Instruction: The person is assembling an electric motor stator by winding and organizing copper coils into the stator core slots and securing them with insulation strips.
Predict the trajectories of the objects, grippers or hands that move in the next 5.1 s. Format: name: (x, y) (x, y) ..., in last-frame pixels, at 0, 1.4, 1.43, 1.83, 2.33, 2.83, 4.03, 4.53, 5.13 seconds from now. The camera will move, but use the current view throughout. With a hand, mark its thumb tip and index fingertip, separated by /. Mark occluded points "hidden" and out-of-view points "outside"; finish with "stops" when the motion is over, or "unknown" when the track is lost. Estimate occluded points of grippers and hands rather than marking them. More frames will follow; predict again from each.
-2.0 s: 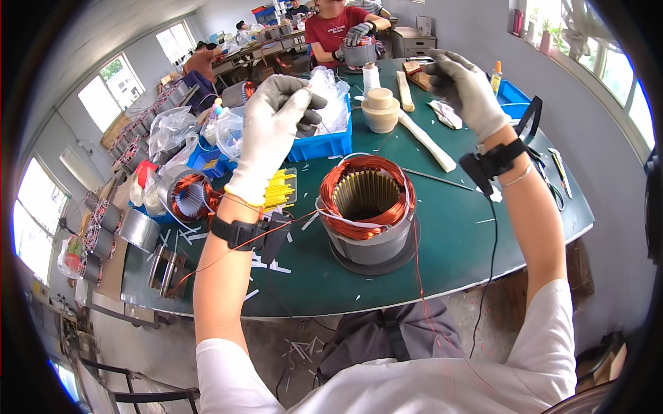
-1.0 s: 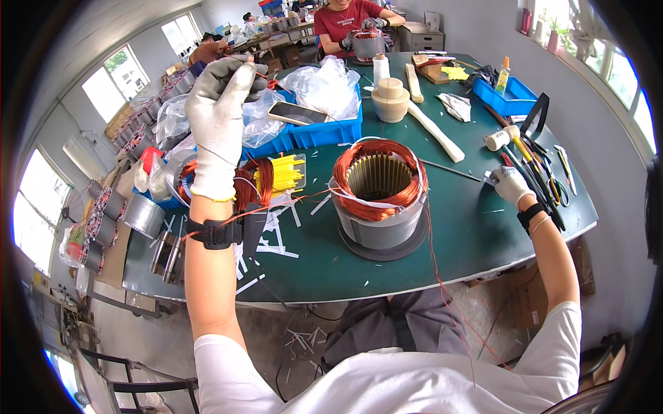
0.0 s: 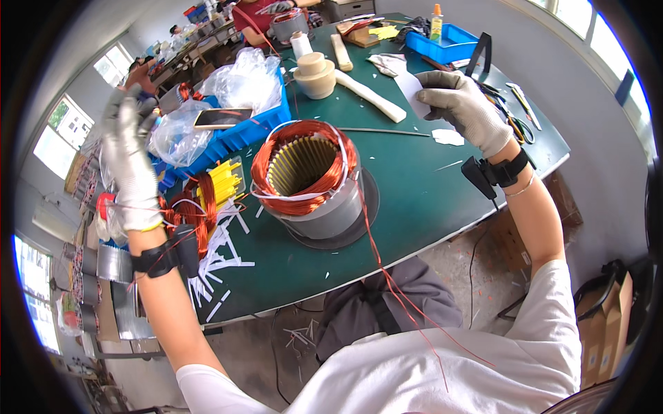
white insulation paper piece: (412, 93) hidden hidden (300, 95) (278, 146) (271, 146) hidden hidden hidden
left hand: (135, 96)/(134, 85) (277, 127)/(275, 113) (277, 127)/(275, 114) (280, 127)/(277, 112) (284, 123)/(289, 110) (283, 121)/(291, 110) (289, 119)/(294, 118) (287, 124)/(289, 120) (202, 86)/(205, 81)
right hand: (422, 90)/(414, 83) (315, 115)/(314, 117) (316, 115)/(314, 117) (353, 79)/(351, 82) (343, 105)/(340, 100) (316, 105)/(321, 102) (302, 113)/(302, 107) (310, 104)/(304, 106) (449, 141)/(452, 137)

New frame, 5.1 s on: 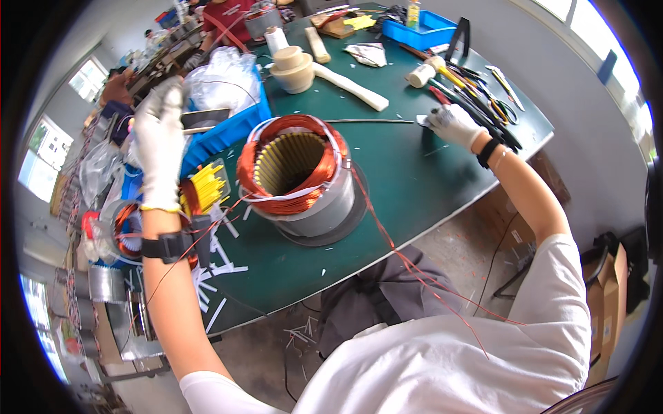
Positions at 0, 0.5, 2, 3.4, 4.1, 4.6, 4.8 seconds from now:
white insulation paper piece: (424, 121) (423, 86) hidden hidden hidden hidden hidden
left hand: (178, 88)/(181, 82) (119, 134)/(108, 129) (230, 148)/(228, 155) (236, 142)/(233, 154) (240, 136)/(234, 148) (243, 133)/(235, 146) (246, 132)/(234, 147)
right hand: (433, 126)/(436, 122) (431, 90)/(424, 85) (294, 132)/(273, 112) (294, 135)/(273, 112) (285, 140)/(265, 120) stops

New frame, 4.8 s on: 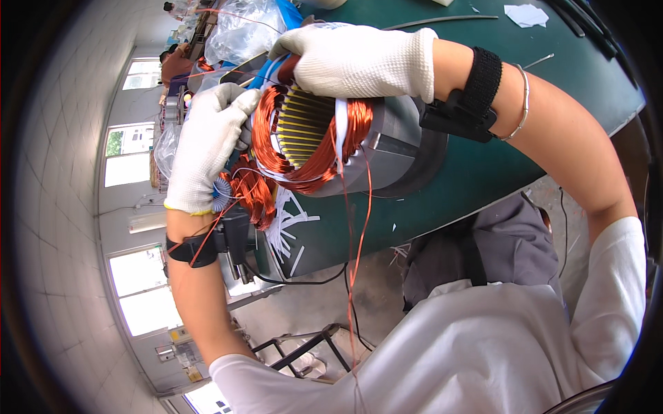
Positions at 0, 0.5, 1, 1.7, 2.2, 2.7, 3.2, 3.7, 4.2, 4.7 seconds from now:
motor stator with copper windings: (329, 129) (329, 129) (348, 119) (347, 120) (354, 115) (350, 114) (347, 116) (355, 118) (356, 114) (343, 121)
dark flat scraper tool: hidden hidden hidden (284, 15) (294, 20) (288, 23) (282, 26) (286, 25) (301, 44) (356, 70)
left hand: (258, 93)/(257, 110) (255, 92)/(258, 104) (277, 114)/(270, 92) (271, 66)/(292, 50) (281, 70)/(292, 54) (275, 76)/(283, 61) (264, 78)/(288, 63) (275, 87)/(287, 67) (278, 78)/(293, 61) (268, 169)/(246, 144)
right hand: (302, 80)/(281, 64) (305, 79)/(284, 64) (318, 66)/(279, 63) (304, 62)/(285, 62) (308, 66)/(298, 56) (304, 64)/(304, 48) (307, 64)/(286, 68) (302, 67)/(283, 68) (297, 73)/(284, 57) outside

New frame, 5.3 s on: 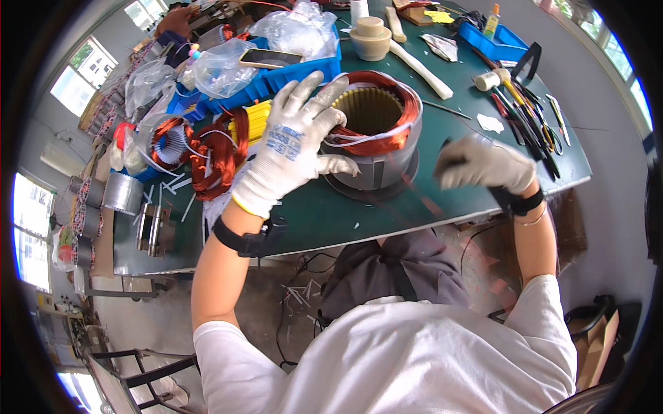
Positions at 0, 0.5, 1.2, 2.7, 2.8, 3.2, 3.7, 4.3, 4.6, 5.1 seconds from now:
dark flat scraper tool: (448, 151) (430, 99) (425, 105) (398, 54) (398, 55) (397, 75) (381, 46) (430, 97) (441, 95) (383, 21)
left hand: (353, 169)/(337, 118) (372, 146)/(375, 131) (348, 153)/(382, 147) (370, 66)/(374, 70) (368, 66)/(373, 70) (364, 69)/(370, 70) (255, 124)/(238, 122) (317, 140)/(315, 90) (370, 138)/(333, 82) (238, 22)/(282, 21)
right hand: (432, 172)/(427, 163) (412, 131)/(400, 118) (429, 131)/(403, 133) (395, 84)/(379, 73) (395, 84)/(379, 72) (395, 82)/(383, 72) (383, 35)/(370, 35) (444, 160)/(430, 92) (408, 113)/(414, 84) (391, 0)/outside

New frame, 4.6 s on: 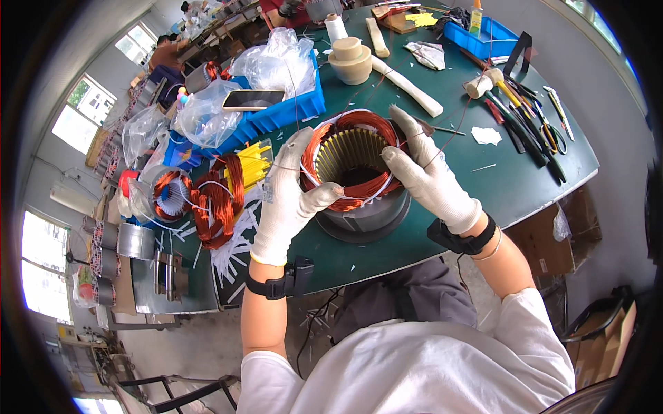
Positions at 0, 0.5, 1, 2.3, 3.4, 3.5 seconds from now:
dark flat scraper tool: (423, 127) (340, 62) hidden hidden hidden hidden
left hand: (347, 192)/(307, 132) (173, 135)/(222, 107) (84, 260)/(90, 262) (154, 249)/(160, 227) (94, 75)/(113, 82) (67, 98)/(82, 98)
right hand: (387, 156)/(393, 117) (342, 37)/(325, 25) (470, 214)/(469, 158) (461, 186)/(453, 160) outside outside

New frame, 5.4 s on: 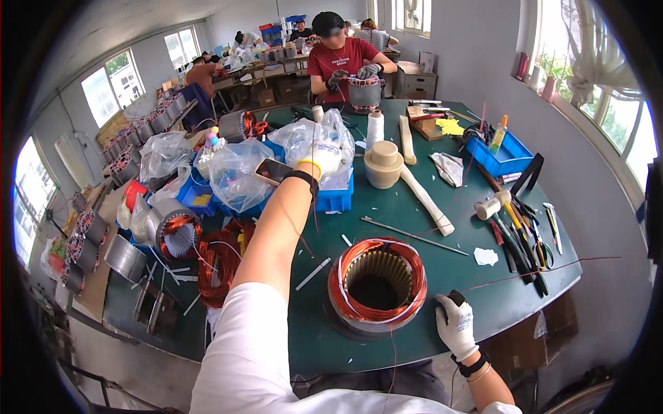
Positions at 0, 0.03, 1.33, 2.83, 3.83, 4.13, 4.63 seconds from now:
dark flat scraper tool: (456, 298) (455, 297) (455, 297) (462, 318) (347, 255) (326, 231) (367, 179)
thin white insulation sleeves: hidden hidden hidden (466, 329) (317, 229) (309, 181) (413, 121)
left hand: (335, 161)/(335, 154) (336, 160)/(337, 153) (314, 130)/(311, 128) (157, 399)/(141, 374) (106, 388)/(94, 364) (197, 283)/(184, 257) (327, 210)/(337, 182)
right hand: (441, 308)/(440, 298) (441, 308)/(440, 298) (440, 309)/(439, 298) (452, 333)/(447, 328) (310, 246)/(322, 246) (302, 230)/(309, 207) (381, 151)/(352, 124)

